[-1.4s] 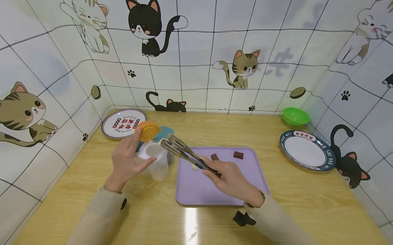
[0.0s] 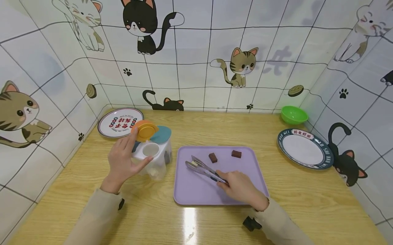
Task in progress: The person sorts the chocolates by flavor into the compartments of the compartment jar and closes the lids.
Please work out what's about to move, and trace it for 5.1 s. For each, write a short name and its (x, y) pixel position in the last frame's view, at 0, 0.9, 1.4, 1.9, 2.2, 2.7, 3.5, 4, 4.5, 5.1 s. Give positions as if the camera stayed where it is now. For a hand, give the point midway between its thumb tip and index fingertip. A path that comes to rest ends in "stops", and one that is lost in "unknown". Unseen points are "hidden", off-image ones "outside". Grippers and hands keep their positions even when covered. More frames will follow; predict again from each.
metal tongs: (208, 171) (199, 152) (169, 150) (237, 150) (270, 161) (280, 175) (280, 179) stops
white chocolate piece: (193, 164) (179, 139) hidden hidden hidden hidden hidden hidden hidden hidden
right hand: (219, 179) (211, 163) (187, 161) (247, 161) (277, 170) (286, 184) (197, 152) (155, 146) (152, 150) (148, 152)

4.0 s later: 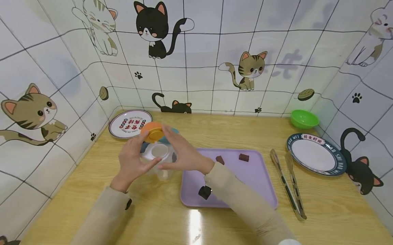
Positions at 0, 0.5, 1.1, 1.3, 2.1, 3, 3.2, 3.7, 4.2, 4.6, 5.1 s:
metal tongs: (290, 184) (290, 184) (290, 184) (290, 184) (290, 184) (290, 184) (288, 182) (286, 160) (237, 167) (234, 167) (215, 155)
clear compartment jar with colored flip lids: (160, 152) (160, 151) (158, 151) (153, 152) (150, 164) (157, 159) stops
dark chocolate piece: (220, 160) (220, 160) (220, 160) (220, 160) (220, 160) (220, 160) (220, 160) (220, 160) (220, 158) (220, 157) (197, 140)
left hand: (155, 144) (156, 147) (156, 147) (154, 156) (149, 151) (154, 150) stops
right hand: (164, 147) (161, 150) (157, 152) (167, 150) (161, 151) (282, 168) (292, 182) (297, 173) (250, 175) (246, 174) (229, 167)

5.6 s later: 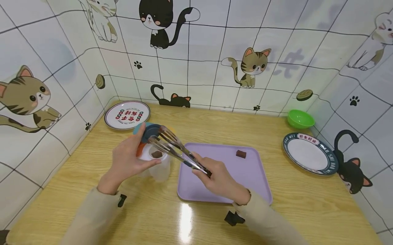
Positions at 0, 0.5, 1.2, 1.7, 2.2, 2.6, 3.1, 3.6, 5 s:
metal tongs: (179, 152) (242, 152) (253, 162) (247, 157) (234, 169) (230, 159) (181, 149) (214, 145) (308, 174)
dark chocolate piece: (241, 154) (240, 153) (239, 152) (225, 159) (225, 159) (209, 146) (151, 135) hidden hidden
right hand: (196, 163) (250, 162) (262, 171) (255, 168) (245, 176) (238, 167) (195, 158) (223, 155) (258, 154)

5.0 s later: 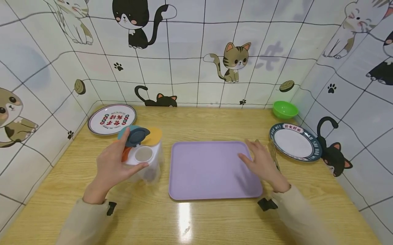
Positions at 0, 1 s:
right hand: (244, 148) (146, 145)

